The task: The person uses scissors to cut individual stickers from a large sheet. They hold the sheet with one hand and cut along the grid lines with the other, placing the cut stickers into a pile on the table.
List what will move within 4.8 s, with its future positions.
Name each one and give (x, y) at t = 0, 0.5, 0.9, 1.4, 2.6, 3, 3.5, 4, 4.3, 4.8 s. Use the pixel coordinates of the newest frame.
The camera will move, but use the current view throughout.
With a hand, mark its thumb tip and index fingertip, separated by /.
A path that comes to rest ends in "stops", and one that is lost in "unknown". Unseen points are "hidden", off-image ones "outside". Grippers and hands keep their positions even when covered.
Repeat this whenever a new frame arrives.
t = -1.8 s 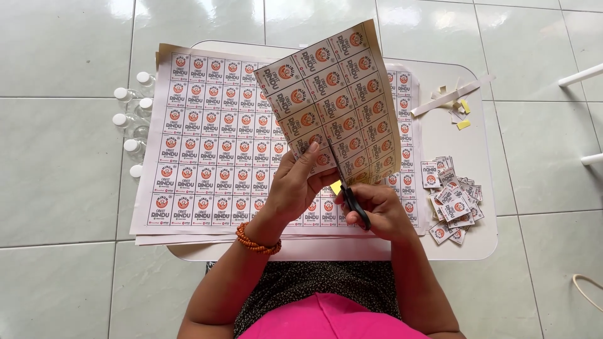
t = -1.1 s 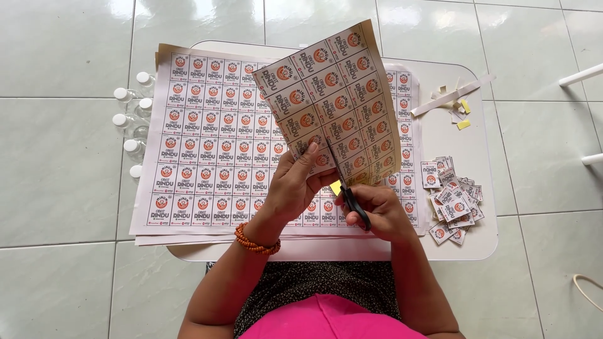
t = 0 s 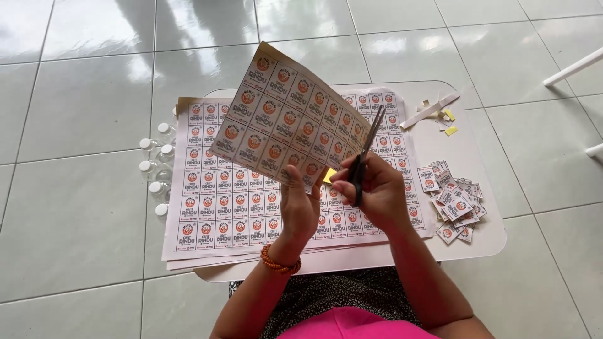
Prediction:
black-handled scissors: (362, 160) (402, 154) (385, 187) (427, 193) (451, 250) (421, 226) (411, 188) (417, 129) (398, 120) (342, 155)
partly cut small sticker sheet: (290, 121) (320, 136) (336, 151) (336, 151) (352, 178) (348, 185) (352, 171) (349, 159) (301, 166) (320, 159)
left hand: (287, 173)/(291, 152) (315, 168)/(319, 158) (348, 208)/(333, 189) (431, 262)/(403, 252) (321, 164)/(314, 132) (321, 170)/(309, 130) (322, 181)/(314, 137) (306, 191)/(307, 160) (281, 193)/(283, 178) (286, 230)/(309, 176)
right hand: (334, 188)/(342, 168) (364, 172)/(377, 158) (369, 202)/(376, 188) (403, 211)/(410, 201) (437, 283)/(436, 252) (402, 249)/(409, 226) (400, 210)/(403, 190) (413, 149)/(406, 130) (393, 152)/(391, 119) (332, 187)/(334, 154)

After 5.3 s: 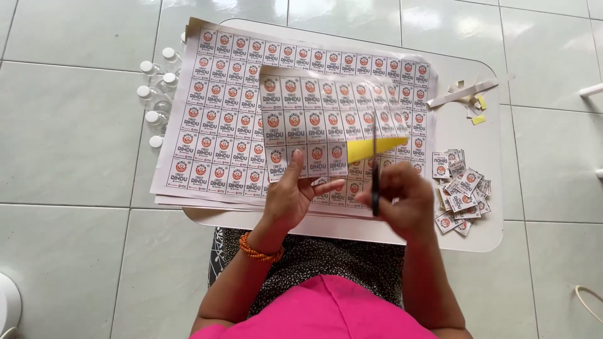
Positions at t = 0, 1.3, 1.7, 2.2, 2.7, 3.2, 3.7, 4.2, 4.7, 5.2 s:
black-handled scissors: (375, 168) (342, 209) (351, 205) (353, 198) (347, 191) stops
partly cut small sticker sheet: (330, 118) (330, 98) (302, 99) (313, 108) stops
left hand: (294, 151)/(319, 140) (317, 139)/(324, 119) (317, 150)/(339, 128) (320, 160)/(323, 130) (315, 157)/(323, 134) (318, 160)/(324, 139) (318, 157)/(320, 135) (318, 159)/(319, 134) (314, 159)/(325, 138) (317, 161)/(332, 147)
right hand: (357, 197)/(375, 185) (336, 246)/(331, 204) (349, 242)/(339, 199) (348, 234)/(341, 195) (344, 223)/(335, 191) (342, 219)/(335, 187) (341, 218)/(335, 188) (343, 215)/(335, 193) stops

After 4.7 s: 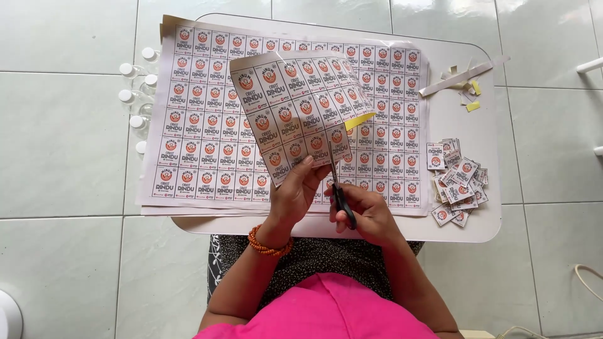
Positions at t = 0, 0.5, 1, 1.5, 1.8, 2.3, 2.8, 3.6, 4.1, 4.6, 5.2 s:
partly cut small sticker sheet: (300, 109) (299, 108) (301, 110) (301, 110) (302, 110) (305, 111) (307, 112) (308, 112) (307, 113) (312, 112) (312, 112)
left hand: (304, 159)/(313, 136) (307, 161)/(322, 145) (316, 161)/(319, 143) (317, 158)/(316, 140) (318, 164)/(317, 152) (327, 154)/(333, 144) (327, 162)/(324, 146) (328, 158)/(328, 147) (323, 162)/(329, 152) (332, 156)/(330, 138) (333, 159)/(327, 144)

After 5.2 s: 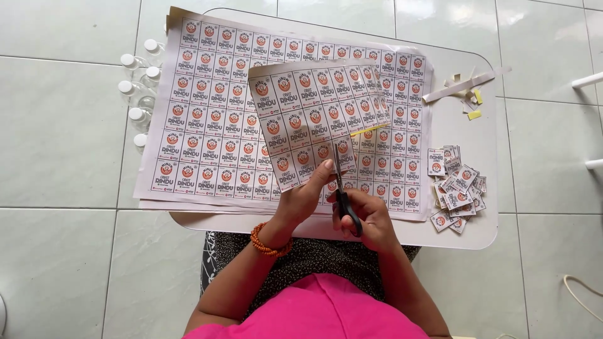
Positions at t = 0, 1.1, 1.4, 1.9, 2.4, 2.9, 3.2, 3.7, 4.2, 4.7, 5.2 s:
partly cut small sticker sheet: (318, 115) (322, 114) (322, 113) (327, 115) (327, 114) (329, 116) (329, 117) (334, 119) (339, 121) stops
left hand: (337, 162)/(331, 147) (337, 165)/(333, 154) (341, 165)/(337, 154) (344, 163)/(339, 153) (342, 167)/(339, 156) (346, 162)/(345, 157) (349, 166)/(348, 162) (346, 170)/(342, 164) (341, 174)/(341, 166) (343, 172)/(344, 168) (348, 175)/(348, 172)
right hand: (338, 220)/(329, 203) (341, 215)/(331, 200) (343, 214)/(333, 202) (343, 213)/(333, 202) (344, 213)/(333, 203) (344, 213)/(335, 205) (344, 212)/(335, 206) (346, 210)/(335, 204) stops

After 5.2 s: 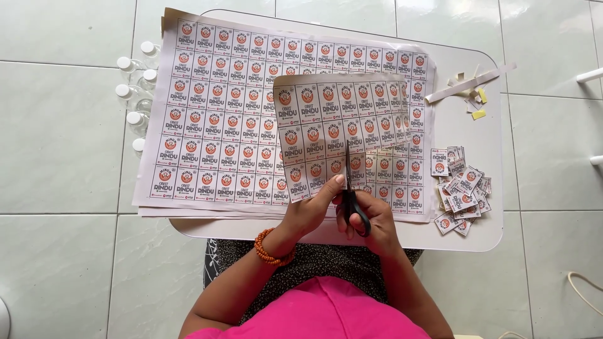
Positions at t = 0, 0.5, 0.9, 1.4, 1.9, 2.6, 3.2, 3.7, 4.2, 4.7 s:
black-handled scissors: (350, 191) (349, 190) (347, 191) (347, 192) (347, 191) (348, 190) (348, 190) (348, 190) (372, 231) (371, 178)
left hand: (346, 179)/(346, 176) (343, 178)/(345, 174) (335, 172)/(334, 164) (336, 166)/(332, 151) (334, 165)/(331, 151) (337, 166)/(334, 152) (337, 167)/(333, 155) (338, 166)/(337, 157) (311, 169)/(313, 156) (307, 172)/(330, 151)
right hand: (347, 215)/(336, 208) (347, 214)/(335, 211) (345, 215)/(336, 208) (344, 215)/(334, 208) (344, 213)/(333, 204) (344, 213)/(334, 205) (345, 211)/(332, 206) (346, 211)/(333, 209) (369, 252)/(358, 231) (359, 205)/(372, 149)

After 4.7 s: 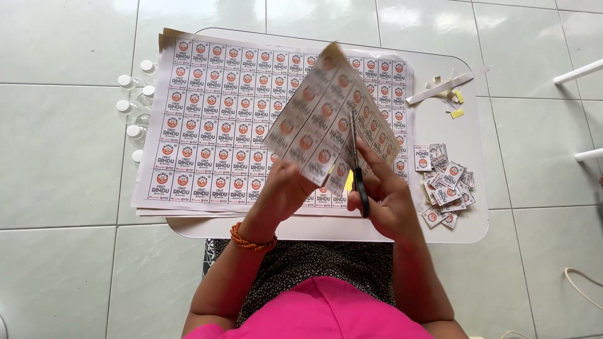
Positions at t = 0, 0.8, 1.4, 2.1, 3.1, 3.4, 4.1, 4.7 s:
black-handled scissors: (358, 169) (356, 192) (351, 199) (344, 195) (339, 190) stops
partly cut small sticker sheet: (330, 122) (320, 117) (313, 116) (319, 119) stops
left hand: (298, 166)/(320, 147) (285, 149)/(300, 141) (283, 152)/(293, 137) (293, 157)/(299, 144) (298, 155)/(305, 146) stops
right hand: (348, 195)/(358, 143) (359, 216)/(347, 189) (354, 219)/(344, 202) (353, 220)/(344, 211) (345, 213)/(337, 202) stops

